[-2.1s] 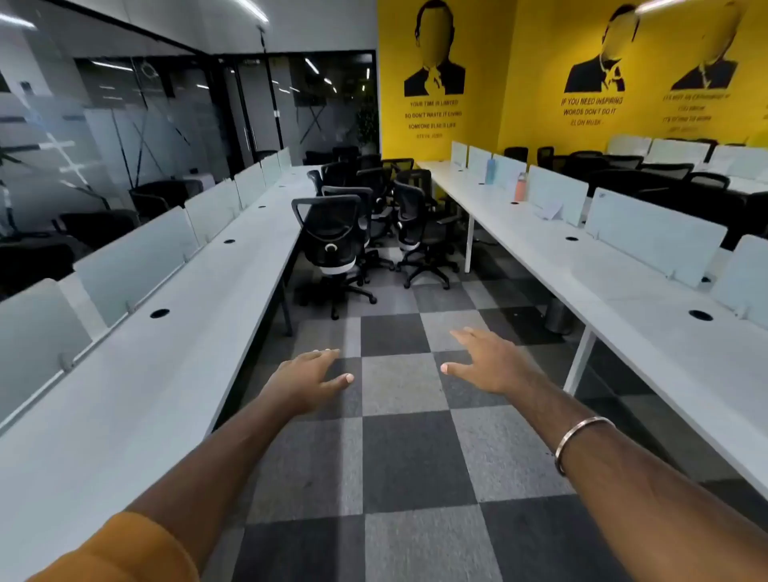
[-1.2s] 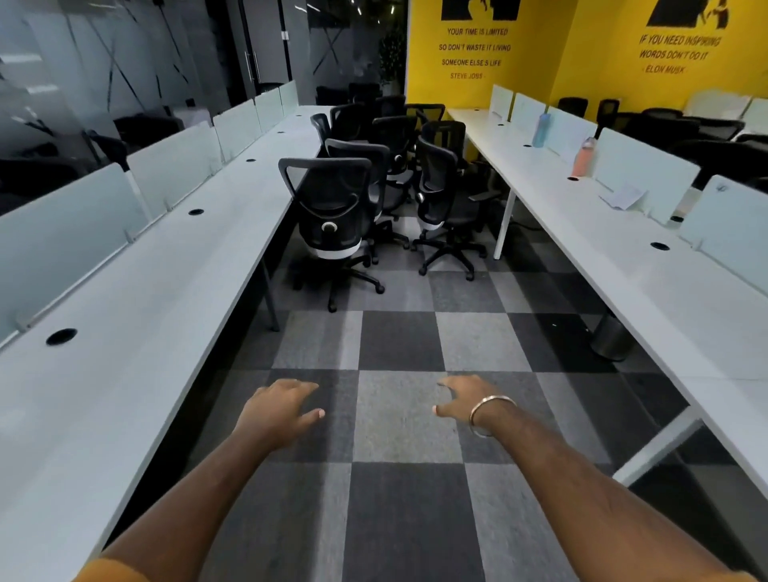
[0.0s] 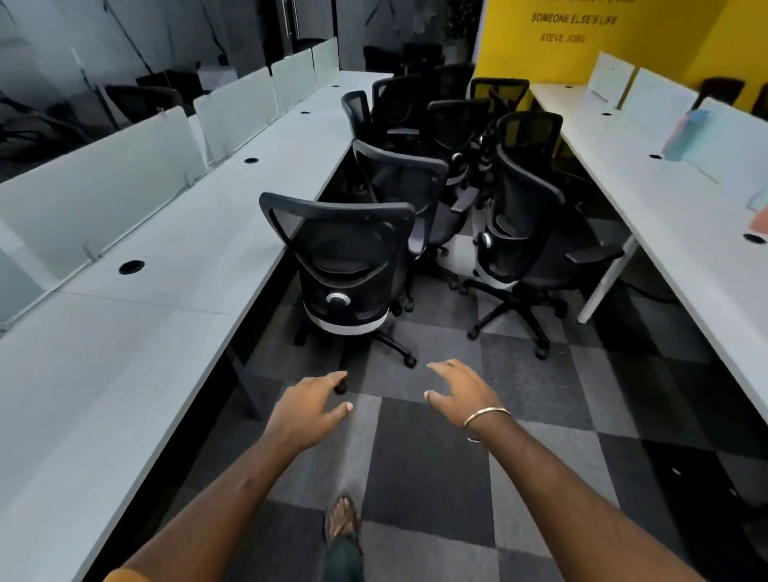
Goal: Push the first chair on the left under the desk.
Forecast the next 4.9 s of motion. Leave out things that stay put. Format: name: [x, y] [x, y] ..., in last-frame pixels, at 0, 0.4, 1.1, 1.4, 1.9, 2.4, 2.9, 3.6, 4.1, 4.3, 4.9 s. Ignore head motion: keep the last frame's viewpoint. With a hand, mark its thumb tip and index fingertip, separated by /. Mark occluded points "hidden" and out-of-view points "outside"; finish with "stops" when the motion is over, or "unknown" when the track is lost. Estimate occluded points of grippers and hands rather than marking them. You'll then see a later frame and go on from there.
black mesh-back office chair: [348, 282] [348, 282] [348, 265] [350, 269] [350, 295] [348, 333] [362, 390] [361, 524] outside outside outside
left hand: [351, 402]/[344, 369] [317, 267]/[312, 256] [303, 214]/[312, 211] [304, 218]/[313, 218] [302, 253]/[314, 249] [296, 312]/[309, 306] [310, 425]/[326, 405] outside outside outside unknown
right hand: [427, 391]/[430, 364] [376, 275]/[380, 257] [359, 222]/[368, 214] [366, 226]/[370, 222] [374, 257]/[373, 251] [379, 311]/[377, 301] [424, 410]/[420, 391] outside outside outside unknown

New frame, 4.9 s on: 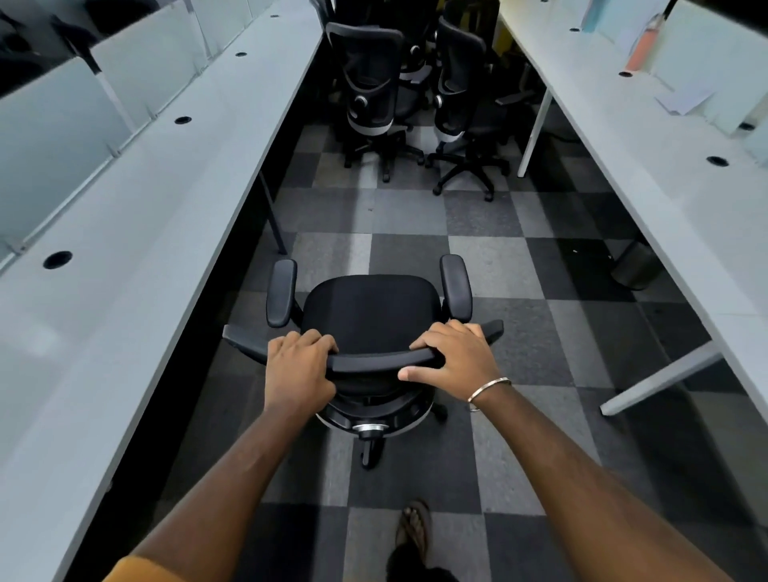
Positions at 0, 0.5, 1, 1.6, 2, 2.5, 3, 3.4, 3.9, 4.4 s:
black mesh-back office chair: [371, 348] [352, 480] outside outside outside outside outside hidden hidden hidden
left hand: [318, 385]/[331, 359] [301, 522]/[313, 486] outside outside outside outside outside unknown
right hand: [399, 365]/[414, 351] [404, 512]/[415, 491] outside outside outside outside outside unknown

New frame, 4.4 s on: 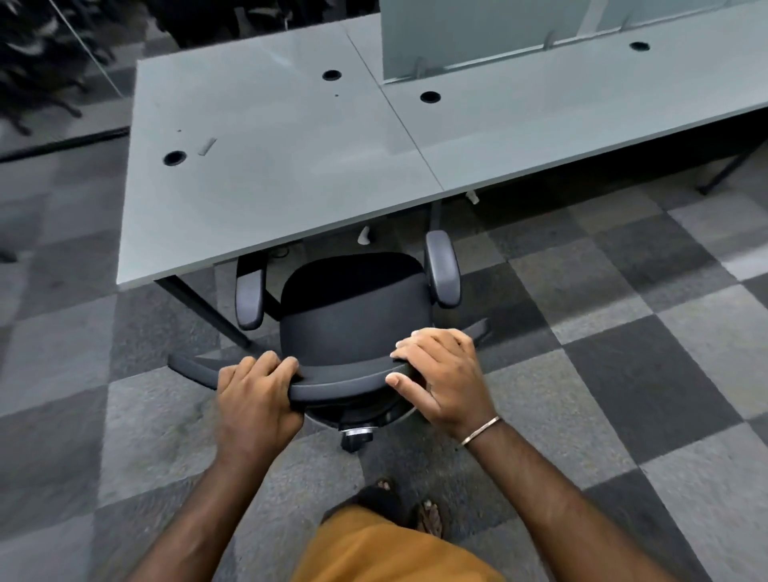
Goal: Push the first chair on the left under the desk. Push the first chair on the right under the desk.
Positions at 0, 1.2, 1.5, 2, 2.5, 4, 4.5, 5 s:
black mesh-back office chair: [354, 350] [275, 233] [273, 231] [270, 235] [313, 210] hidden hidden hidden
left hand: [290, 400]/[288, 386] [236, 235]/[236, 217] [237, 236]/[238, 217] [301, 237]/[295, 192] [455, 248]/[457, 229] outside outside outside
right hand: [390, 369]/[398, 358] [323, 229]/[324, 180] [321, 230]/[324, 177] [337, 225]/[334, 168] [510, 253]/[530, 224] outside outside outside

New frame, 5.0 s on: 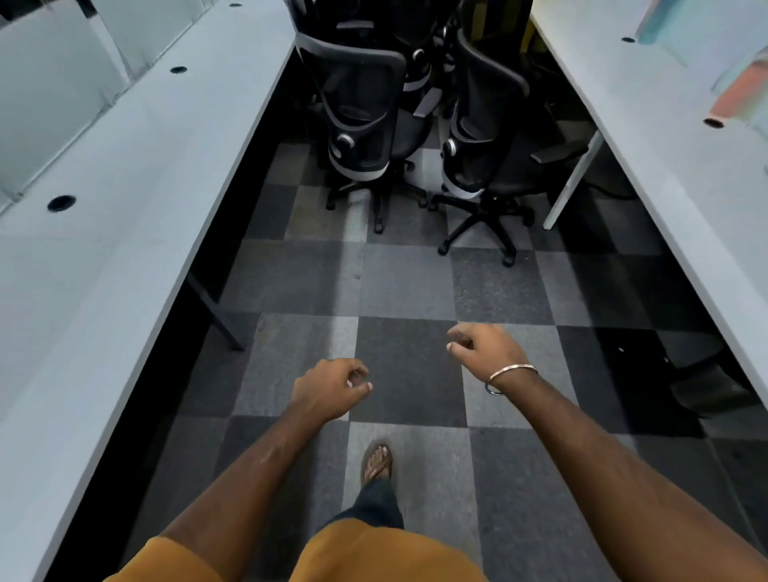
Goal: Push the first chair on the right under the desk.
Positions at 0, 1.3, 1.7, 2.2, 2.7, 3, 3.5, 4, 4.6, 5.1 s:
black mesh-back office chair: [494, 146] [498, 127] [492, 139] [489, 149] [489, 174] [492, 187] [498, 205] [499, 248] [504, 324] [506, 412]
left hand: [371, 385]/[366, 376] [443, 118]/[441, 124] [431, 97]/[430, 100] [457, 82]/[455, 65] [481, 113]/[484, 108] [501, 133]/[504, 124] [521, 159]/[519, 147] [514, 216]/[521, 203] [539, 345]/[545, 324] [581, 536]/[580, 503]
right hand: [450, 347]/[448, 339] [488, 73]/[502, 56] [471, 65]/[484, 62] [483, 84]/[493, 83] [520, 117]/[526, 111] [544, 139]/[547, 129] [560, 168]/[567, 152] [572, 224]/[571, 205] [621, 344]/[613, 323] [666, 549]/[663, 498]

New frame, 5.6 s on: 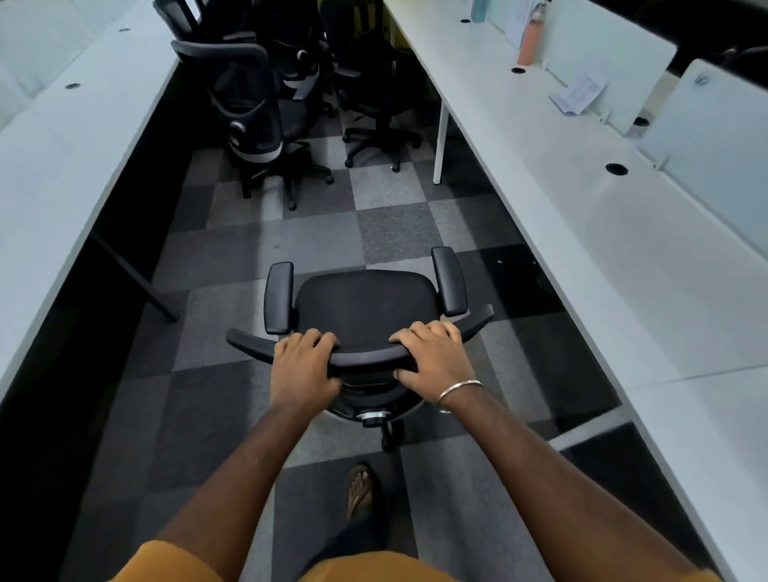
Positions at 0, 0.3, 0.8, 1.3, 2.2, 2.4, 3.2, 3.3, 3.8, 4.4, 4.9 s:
black mesh-back office chair: [368, 342] [382, 428] outside outside hidden hidden hidden hidden hidden hidden hidden
left hand: [333, 382]/[333, 354] [330, 473]/[331, 439] outside outside unknown
right hand: [395, 373]/[393, 342] [409, 474]/[403, 429] outside outside unknown

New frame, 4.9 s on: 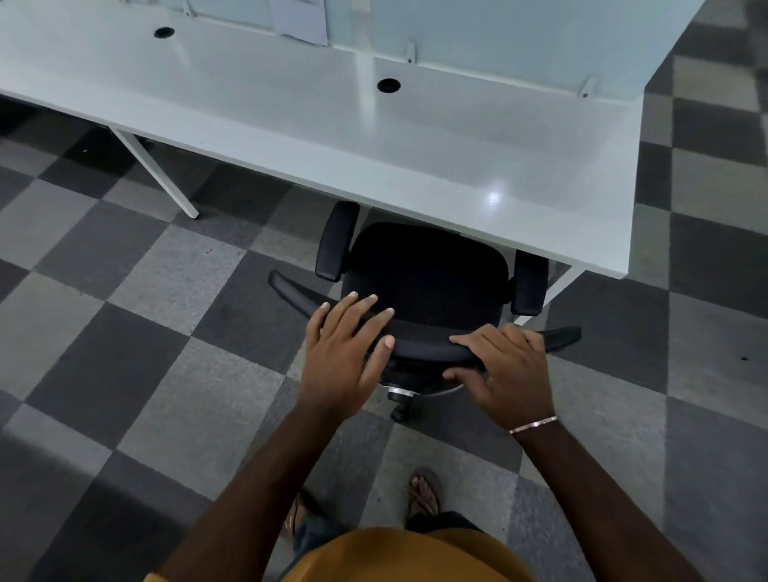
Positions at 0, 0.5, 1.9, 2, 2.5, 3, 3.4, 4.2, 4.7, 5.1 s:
black mesh-back office chair: [420, 314] [478, 280] [441, 273] [437, 268] [436, 248] [431, 232] [435, 247] [438, 219] [437, 223] [421, 216]
left hand: [384, 335]/[383, 310] [450, 262]/[447, 237] [410, 301]/[386, 283] [411, 301]/[387, 282] [432, 273]/[404, 257] [397, 249]/[376, 234] [405, 282]/[381, 267] [409, 227]/[387, 213] [390, 238]/[364, 209] [385, 243]/[365, 197]
right hand: [446, 368]/[458, 342] [503, 280]/[516, 263] [476, 287]/[483, 307] [482, 280]/[488, 305] [510, 244]/[511, 264] [474, 235]/[477, 259] [485, 262]/[487, 287] [490, 211]/[490, 232] [488, 215]/[490, 238] [417, 201]/[428, 223]

